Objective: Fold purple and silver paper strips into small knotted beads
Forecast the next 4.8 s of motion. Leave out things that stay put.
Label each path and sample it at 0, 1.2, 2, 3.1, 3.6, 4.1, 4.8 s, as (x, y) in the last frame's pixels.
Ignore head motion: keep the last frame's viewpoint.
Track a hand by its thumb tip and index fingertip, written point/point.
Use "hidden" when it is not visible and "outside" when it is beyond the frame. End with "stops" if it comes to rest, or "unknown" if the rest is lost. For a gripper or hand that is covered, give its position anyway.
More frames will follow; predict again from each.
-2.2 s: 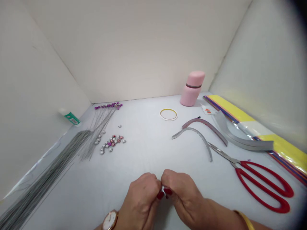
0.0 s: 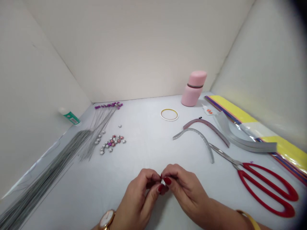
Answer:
left hand: (158, 185)/(162, 182) (160, 190)/(162, 196) (162, 190)/(162, 192) (159, 190)/(160, 197) (158, 191)/(162, 198) (160, 190)/(157, 202) (158, 186)/(157, 201)
right hand: (168, 180)/(164, 183) (166, 183)/(167, 194) (166, 182)/(167, 194) (166, 188)/(163, 191) (167, 194)/(166, 195) (169, 188)/(167, 196) (164, 184)/(165, 195)

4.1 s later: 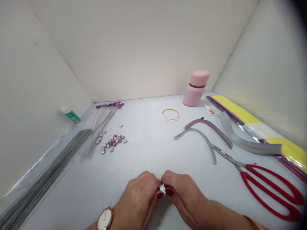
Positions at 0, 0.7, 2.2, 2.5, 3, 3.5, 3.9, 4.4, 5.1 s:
small silver paper star bead: (163, 188) (161, 186) (161, 182) (161, 183) (163, 189) (159, 181) (161, 182) (161, 192) (164, 196)
left hand: (161, 191)/(158, 203) (159, 187)/(158, 202) (159, 185)/(160, 200) (160, 185)/(158, 197) (162, 190)/(159, 200) (161, 189)/(157, 191) (157, 189)/(158, 194) (161, 194)/(159, 206) (162, 200)/(162, 216)
right hand: (171, 189)/(168, 198) (166, 185)/(166, 196) (164, 178)/(168, 194) (165, 181)/(167, 193) (166, 187)/(171, 200) (164, 179)/(162, 187) (163, 182)/(160, 187) (164, 190)/(166, 201) (169, 196)/(165, 211)

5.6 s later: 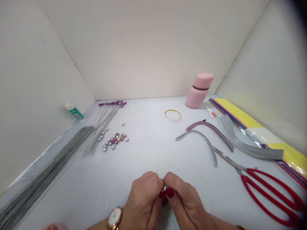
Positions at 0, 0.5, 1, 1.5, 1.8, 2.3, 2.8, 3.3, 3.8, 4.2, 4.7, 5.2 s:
small silver paper star bead: (165, 188) (163, 182) (162, 184) (165, 195) (165, 185) (165, 188) (166, 197) (165, 185) (164, 182) (164, 179) (165, 182) (161, 171)
left hand: (163, 192)/(159, 205) (158, 184)/(159, 196) (158, 186)/(159, 198) (162, 199)/(167, 202) (162, 192)/(163, 192) (162, 189)/(164, 195) (164, 202)/(171, 202) (162, 191)/(165, 188) (159, 185)/(169, 186) (160, 181)/(166, 180) (165, 180)/(162, 184) (163, 174)/(160, 173)
right hand: (172, 192)/(168, 203) (169, 179)/(166, 194) (166, 186)/(164, 194) (172, 193)/(168, 205) (171, 186)/(166, 192) (171, 188)/(164, 192) (172, 193)/(170, 209) (171, 188)/(164, 190) (166, 177)/(166, 193) (165, 171)/(165, 187) (168, 177)/(169, 192) (165, 170)/(164, 183)

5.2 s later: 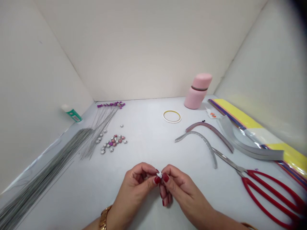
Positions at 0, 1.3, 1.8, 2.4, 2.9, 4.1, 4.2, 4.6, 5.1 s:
small silver paper star bead: (160, 174) (160, 175) (160, 176) (161, 179) (160, 179) (159, 184) (160, 185) stops
left hand: (161, 177)/(158, 177) (156, 181)/(158, 172) (155, 180)/(158, 177) (155, 179)/(160, 185) (155, 181)/(162, 186) (159, 186)/(162, 203) (159, 186)/(163, 204) (158, 188)/(160, 204) (157, 188)/(156, 195)
right hand: (163, 173)/(163, 187) (163, 173)/(160, 185) (164, 172)/(163, 188) (162, 174)/(164, 191) (162, 175)/(163, 191) (162, 180)/(163, 199) (163, 180)/(163, 199) (163, 185)/(165, 204) (167, 188)/(162, 193)

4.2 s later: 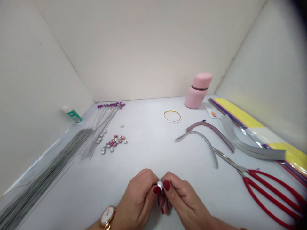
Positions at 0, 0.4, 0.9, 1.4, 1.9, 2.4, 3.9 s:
small silver paper star bead: (160, 185) (161, 186) (162, 187) (161, 190) (161, 185) (159, 188) (160, 178)
left hand: (160, 186)/(164, 204) (158, 188)/(160, 204) (158, 188)/(157, 195) (155, 189)/(159, 202) (158, 188)/(163, 200) (157, 189)/(161, 206) (157, 183)/(164, 175)
right hand: (163, 180)/(164, 198) (164, 185)/(166, 204) (167, 188)/(163, 193) (166, 189)/(163, 197) (165, 184)/(163, 193) (162, 189)/(164, 207) (163, 175)/(162, 189)

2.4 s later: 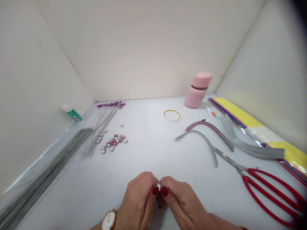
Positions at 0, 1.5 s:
small silver paper star bead: (159, 187) (160, 176)
left hand: (157, 188)/(161, 204) (157, 182)/(164, 174)
right hand: (162, 188)/(164, 205) (163, 173)/(162, 187)

